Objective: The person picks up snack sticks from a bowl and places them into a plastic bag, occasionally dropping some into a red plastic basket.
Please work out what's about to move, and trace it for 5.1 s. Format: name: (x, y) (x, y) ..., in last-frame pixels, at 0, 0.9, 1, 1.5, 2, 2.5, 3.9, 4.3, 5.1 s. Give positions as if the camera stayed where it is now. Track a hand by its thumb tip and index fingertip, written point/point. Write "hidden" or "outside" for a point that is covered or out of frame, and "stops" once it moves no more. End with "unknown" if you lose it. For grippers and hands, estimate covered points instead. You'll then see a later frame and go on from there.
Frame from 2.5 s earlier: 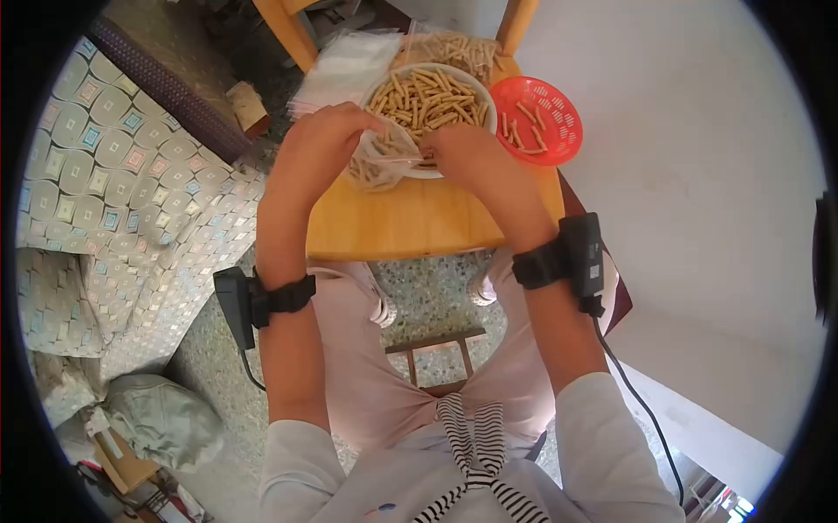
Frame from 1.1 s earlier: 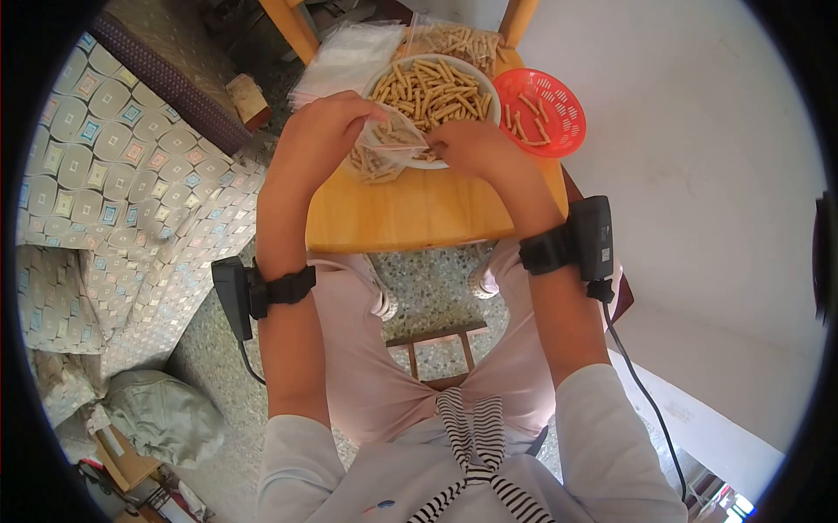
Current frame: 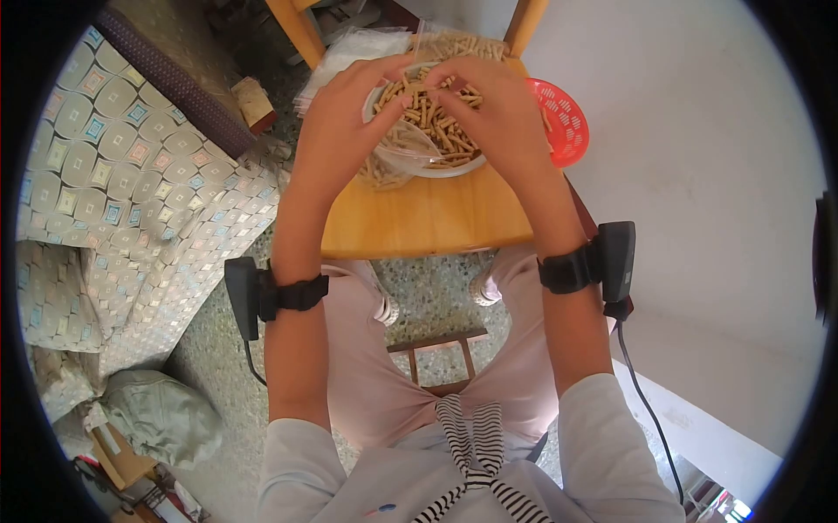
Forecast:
tan snack stick: (420, 85) (430, 90) (441, 92) (422, 76) hidden hidden hidden hidden hidden
tan snack stick: hidden hidden hidden hidden hidden hidden (412, 97) (421, 90) (440, 77)
left hand: (400, 97)/(402, 83) (424, 102)/(422, 82) (432, 103)/(430, 85) (416, 89)/(413, 75) (392, 140)/(388, 131) (385, 119)/(379, 108) (419, 105)/(412, 92) (451, 121)/(441, 111) (427, 89)/(419, 75)
right hand: (434, 98)/(434, 88) (432, 94)/(436, 80) (433, 97)/(435, 80) (421, 103)/(421, 87) (421, 126)/(430, 124) (410, 125)/(421, 124) (423, 114)/(432, 98) (434, 121)/(433, 109) (448, 89)/(456, 71)

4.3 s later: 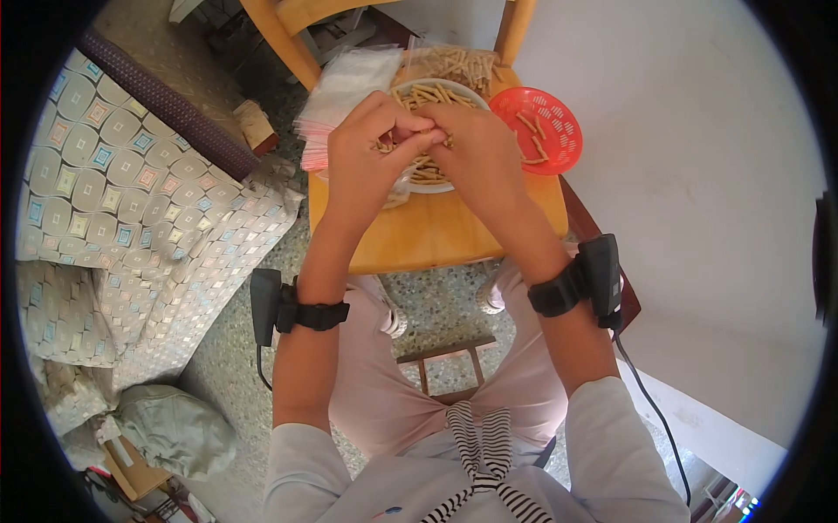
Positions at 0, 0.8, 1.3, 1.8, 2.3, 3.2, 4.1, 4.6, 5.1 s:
tan snack stick: (407, 111) (424, 96) (409, 111) (382, 138) hidden hidden hidden hidden hidden
tan snack stick: hidden hidden hidden hidden hidden hidden (385, 106) (374, 129) (395, 118)
left hand: (437, 139)/(427, 130) (412, 109)/(404, 96) (418, 118)/(415, 107) (366, 129)/(363, 120) (373, 175)/(365, 165) (371, 173)/(380, 164) (368, 125)/(368, 106) (378, 128)/(379, 111) (390, 127)/(395, 104)
right hand: (422, 139)/(421, 128) (432, 108)/(438, 90) (416, 122)/(409, 100) (429, 134)/(429, 129) (414, 150)/(408, 123) (408, 147)/(411, 136) (402, 112)/(406, 99) (383, 138)/(378, 122) (407, 122)/(411, 109)

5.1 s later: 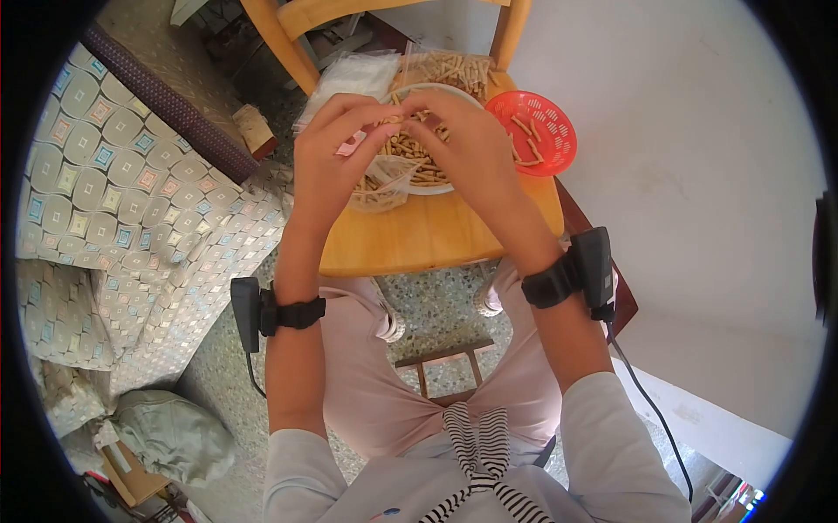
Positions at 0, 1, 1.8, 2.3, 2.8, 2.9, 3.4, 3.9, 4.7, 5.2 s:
tan snack stick: hidden hidden (409, 121) (408, 118) (385, 120) (384, 118) hidden hidden hidden hidden
left hand: (391, 129)/(395, 107) (374, 166)/(373, 157) (400, 139)/(396, 120) (398, 131)/(397, 116) (387, 129)/(383, 112) (387, 127)/(383, 109) (376, 152)/(378, 142) (381, 156)/(379, 147) (408, 137)/(400, 117) (409, 135)/(403, 120)
right hand: (407, 124)/(411, 111) (451, 156)/(445, 145) (403, 132)/(408, 111) (407, 130)/(408, 115) (392, 134)/(394, 117) (391, 134)/(392, 117) (409, 131)/(425, 131) (452, 161)/(450, 156) (412, 129)/(417, 118) (412, 130)/(416, 116)

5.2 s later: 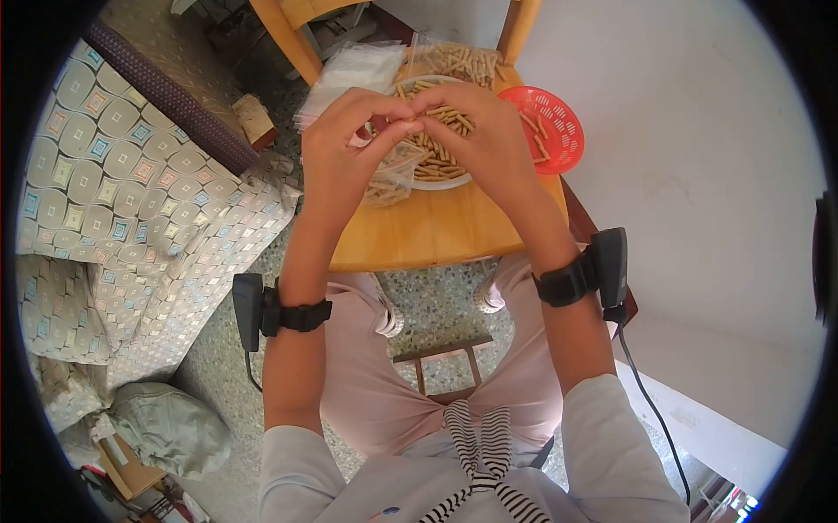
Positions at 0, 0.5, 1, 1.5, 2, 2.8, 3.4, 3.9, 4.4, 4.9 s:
tan snack stick: (418, 116) (413, 106) (527, 121) hidden hidden hidden hidden hidden hidden hidden
tan snack stick: hidden hidden hidden hidden hidden (412, 125) (423, 111) (423, 117) hidden hidden
left hand: (415, 127)/(409, 112) (408, 117)/(402, 104) (410, 128)/(413, 95) (414, 132)/(419, 119) (422, 135)/(426, 124) (424, 132)/(419, 106) (416, 124)/(410, 105) (425, 131)/(415, 116) (384, 168)/(384, 155) (387, 160)/(381, 151)
right hand: (418, 122)/(423, 108) (410, 118)/(422, 104) (522, 97)/(530, 93) (495, 118)/(496, 114) (483, 129)/(483, 115) (428, 137)/(425, 124) (447, 118)/(450, 105) (432, 140)/(433, 123) (489, 134)/(483, 115) (490, 135)/(482, 120)

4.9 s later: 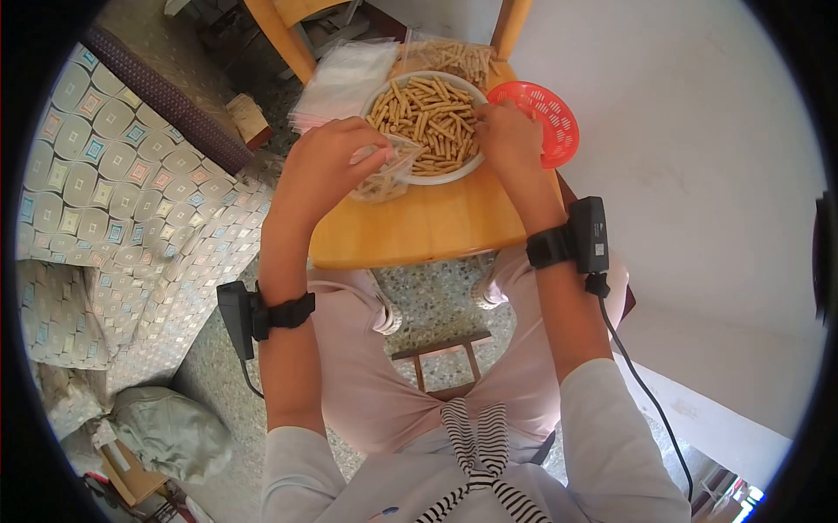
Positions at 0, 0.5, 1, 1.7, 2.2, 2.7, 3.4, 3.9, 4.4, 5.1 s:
tan snack stick: hidden hidden (445, 113) (405, 134) (431, 108) hidden hidden hidden hidden hidden
tan snack stick: hidden hidden hidden hidden hidden hidden hidden (412, 101) (423, 102) (426, 90)
left hand: (384, 156)/(377, 147) (405, 142)/(403, 118) (433, 135)/(425, 114) (420, 141)/(415, 125) (420, 121)/(412, 105) (387, 129)/(378, 121) (393, 151)/(393, 137) (422, 118)/(416, 91) (431, 106)/(428, 94) (417, 105)/(411, 85)
right hand: (486, 130)/(478, 115) (494, 110)/(505, 107) (447, 122)/(446, 105) (419, 136)/(418, 124) (442, 117)/(451, 101) (467, 146)/(462, 118) (448, 134)/(448, 122) (423, 110)/(422, 93) (424, 109)/(421, 88) (431, 102)/(425, 82)

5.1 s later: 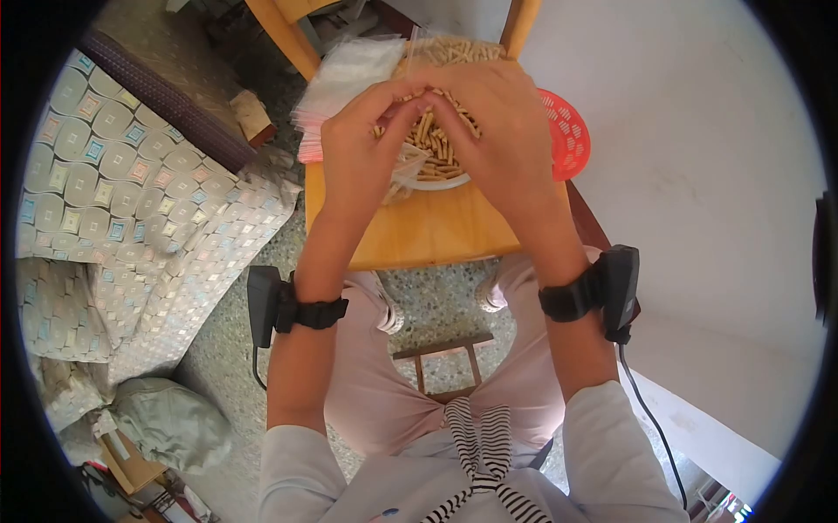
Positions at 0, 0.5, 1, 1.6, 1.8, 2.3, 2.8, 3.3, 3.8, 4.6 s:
tan snack stick: hidden hidden hidden hidden hidden hidden hidden (421, 114) (400, 94) (409, 102)
left hand: (418, 106)/(412, 86) (378, 117)/(379, 107) (391, 161)/(387, 148) (400, 127)/(395, 122) (404, 131)/(399, 122) (405, 135)/(400, 127) (407, 135)/(402, 132) (406, 132)/(404, 116) (405, 129)/(402, 103) (399, 112)/(392, 96)
right hand: (431, 105)/(424, 84) (421, 133)/(433, 118) (414, 145)/(422, 149) (458, 143)/(451, 132) (453, 147)/(452, 131) (452, 135)/(444, 129) (451, 136)/(440, 133) (426, 116)/(428, 112) (408, 119)/(409, 104) (426, 115)/(431, 102)

